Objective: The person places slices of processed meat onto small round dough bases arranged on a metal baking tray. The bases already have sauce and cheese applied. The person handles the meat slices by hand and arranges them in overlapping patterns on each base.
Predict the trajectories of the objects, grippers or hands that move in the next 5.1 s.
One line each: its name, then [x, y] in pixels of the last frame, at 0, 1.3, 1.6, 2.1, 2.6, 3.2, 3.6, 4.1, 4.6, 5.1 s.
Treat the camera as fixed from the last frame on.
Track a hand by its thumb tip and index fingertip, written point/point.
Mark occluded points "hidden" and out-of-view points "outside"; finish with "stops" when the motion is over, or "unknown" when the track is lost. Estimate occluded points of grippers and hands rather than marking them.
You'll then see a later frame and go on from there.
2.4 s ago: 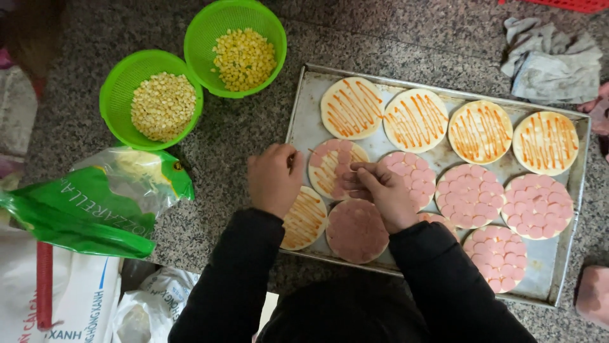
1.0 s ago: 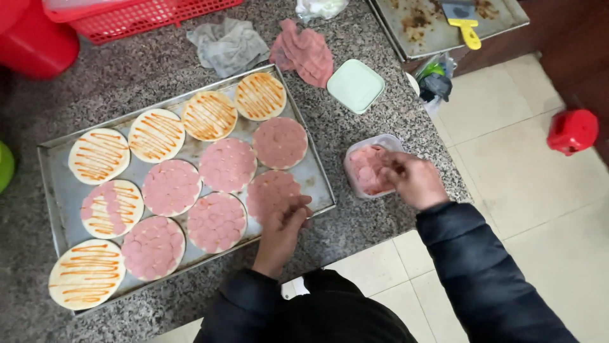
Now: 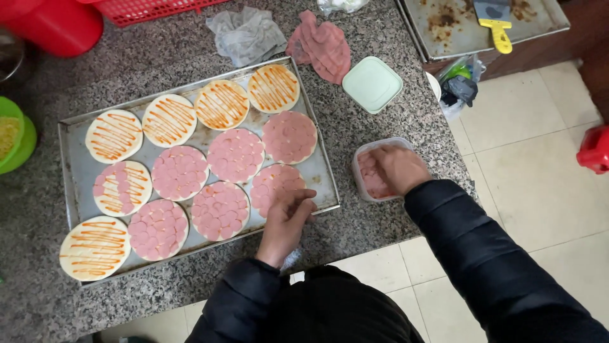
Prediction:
handful of pink meat slices: [375, 170] [383, 169] [386, 167] [395, 164] [391, 167] [258, 201] [164, 224] [121, 227] [138, 206] [137, 204]
left hand: [308, 201]/[314, 194] [300, 203]/[307, 198] [303, 200]/[310, 196] [308, 199]/[315, 195] [309, 199]/[315, 193] [255, 212]/[242, 207] [132, 221]/[135, 219] [85, 226]/[96, 229] [73, 211]/[76, 216] [90, 200]/[95, 214]
right hand: [377, 169]/[371, 155] [381, 191]/[391, 174] [383, 173]/[383, 164] [391, 161]/[388, 161] [394, 151]/[386, 152] [258, 191]/[249, 198] [161, 212]/[166, 221] [115, 224]/[118, 218] [128, 199]/[137, 201] [130, 194]/[133, 202]

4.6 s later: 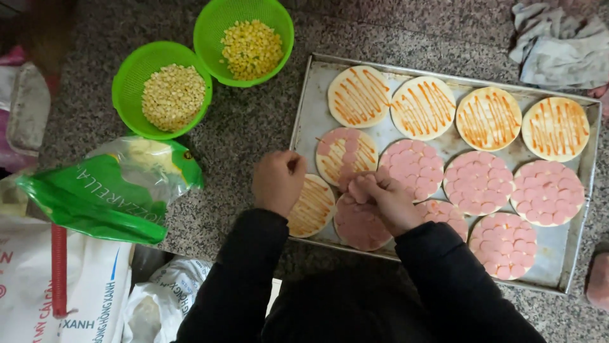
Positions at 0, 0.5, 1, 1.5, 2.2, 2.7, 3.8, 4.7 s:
handful of pink meat slices: [362, 188] [366, 188] [367, 181] [363, 174] [358, 187] [366, 182] [364, 192] [373, 187]
left hand: [305, 163]/[301, 167] [317, 157]/[313, 172] [338, 164]/[330, 171] [372, 192]/[359, 189] [348, 186]/[341, 183] [329, 174]/[322, 181] [339, 179]/[336, 180] [334, 175]/[325, 183]
right hand: [357, 177]/[354, 178] [364, 174]/[356, 181] [364, 168]/[358, 172] [372, 162]/[357, 162] [356, 172]/[365, 189] [370, 169]/[372, 185] [360, 179]/[362, 191] [368, 177]/[366, 176]

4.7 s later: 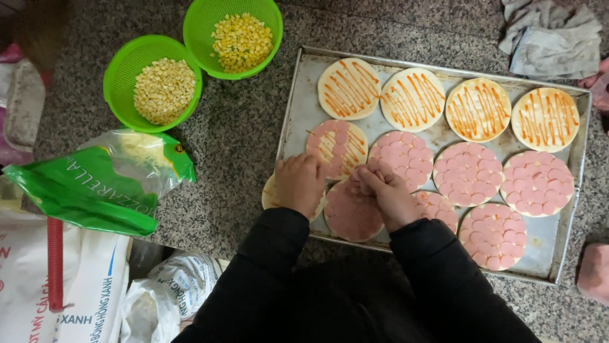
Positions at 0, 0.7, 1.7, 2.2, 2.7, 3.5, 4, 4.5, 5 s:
handful of pink meat slices: [364, 179] [355, 179] [367, 158] [365, 162] [364, 165] [360, 166] [362, 168] [365, 169] [359, 169]
left hand: [325, 167]/[316, 175] [347, 169]/[341, 169] [332, 132]/[322, 138] [355, 150]/[348, 152] [333, 147]/[327, 152] [354, 159]/[350, 160] [321, 154]/[314, 159] [326, 157]/[316, 169] [350, 167]/[346, 166]
right hand: [359, 169]/[358, 168] [353, 168]/[350, 169] [364, 155]/[376, 172] [356, 153]/[357, 152] [359, 166]/[359, 157] [353, 158]/[362, 173] [360, 167]/[359, 166] [361, 158]/[359, 163] [356, 159]/[354, 160]

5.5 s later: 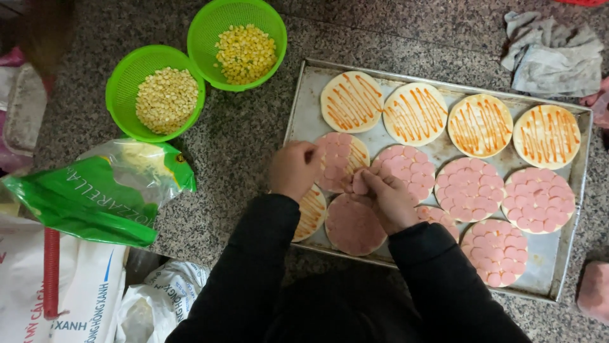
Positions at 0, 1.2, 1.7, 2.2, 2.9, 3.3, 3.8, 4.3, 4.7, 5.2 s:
handful of pink meat slices: [363, 181] [362, 182] [366, 180] [368, 183] [386, 180] [387, 190] [389, 179] [382, 180] [387, 181] [391, 178]
left hand: [322, 153]/[316, 152] [315, 158]/[305, 165] [323, 163]/[315, 169] [357, 177]/[352, 178] [390, 203]/[382, 200] [382, 184]/[377, 180] [376, 170]/[374, 170] [374, 172]/[368, 173] [361, 150]/[356, 147] [354, 142]/[346, 146]
right hand: [364, 171]/[360, 175] [358, 181]/[357, 166] [363, 173]/[361, 174] [367, 168]/[364, 176] [392, 171]/[380, 169] [387, 177]/[381, 182] [392, 162]/[388, 171] [377, 167]/[380, 173] [383, 170]/[379, 164] [386, 169]/[380, 170]

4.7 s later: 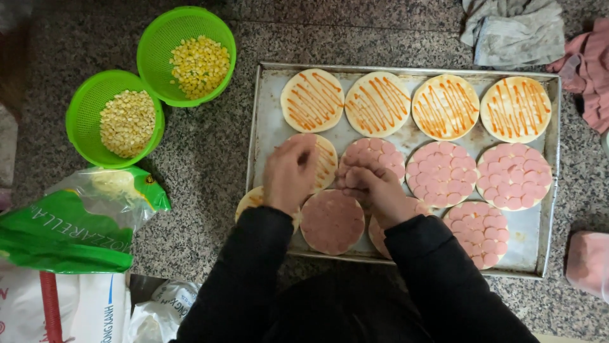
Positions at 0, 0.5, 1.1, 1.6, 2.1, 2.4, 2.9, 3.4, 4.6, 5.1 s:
left hand: [321, 151]/[317, 149] [321, 142]/[314, 147] [350, 162]/[343, 161] [317, 151]/[312, 151] [331, 148]/[323, 154] [330, 145]/[323, 149] [349, 171]/[341, 177] [334, 162]/[327, 165] [314, 170]/[309, 174] [327, 177]/[320, 182]
right hand: [349, 167]/[346, 161] [352, 166]/[348, 167] [352, 165]/[353, 165] [358, 170]/[356, 167] [361, 165]/[363, 169] [357, 165]/[361, 173] [358, 164]/[359, 172] [366, 167]/[367, 173] [361, 173]/[357, 170] [361, 179]/[359, 170]

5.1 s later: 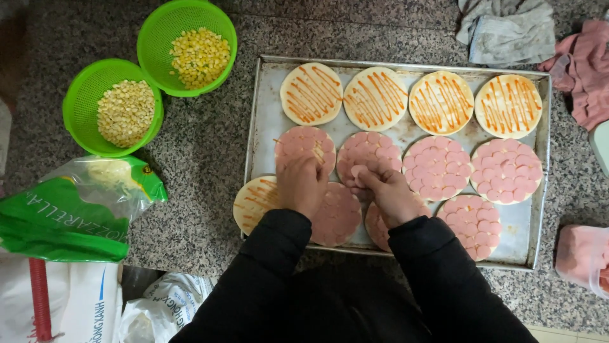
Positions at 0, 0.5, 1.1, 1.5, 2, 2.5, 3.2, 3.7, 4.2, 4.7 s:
handful of pink meat slices: [361, 175] [354, 177] [355, 178] [353, 177] [345, 182] [358, 170] [350, 170] [352, 169] [352, 169] [347, 168]
left hand: [325, 170]/[318, 175] [339, 170]/[331, 167] [310, 171]/[305, 175] [317, 173]/[308, 177] [334, 174]/[330, 172] [325, 144]/[320, 145] [314, 144]/[307, 149] [314, 152]/[307, 152] [315, 152]/[311, 152] [336, 163]/[334, 165]
right hand: [358, 172]/[356, 164] [357, 165]/[355, 171] [353, 168]/[350, 173] [347, 176]/[348, 174] [333, 175]/[334, 175] [351, 167]/[348, 154] [354, 161]/[350, 165] [355, 162]/[351, 165] [353, 163]/[351, 164] [352, 158]/[350, 166]

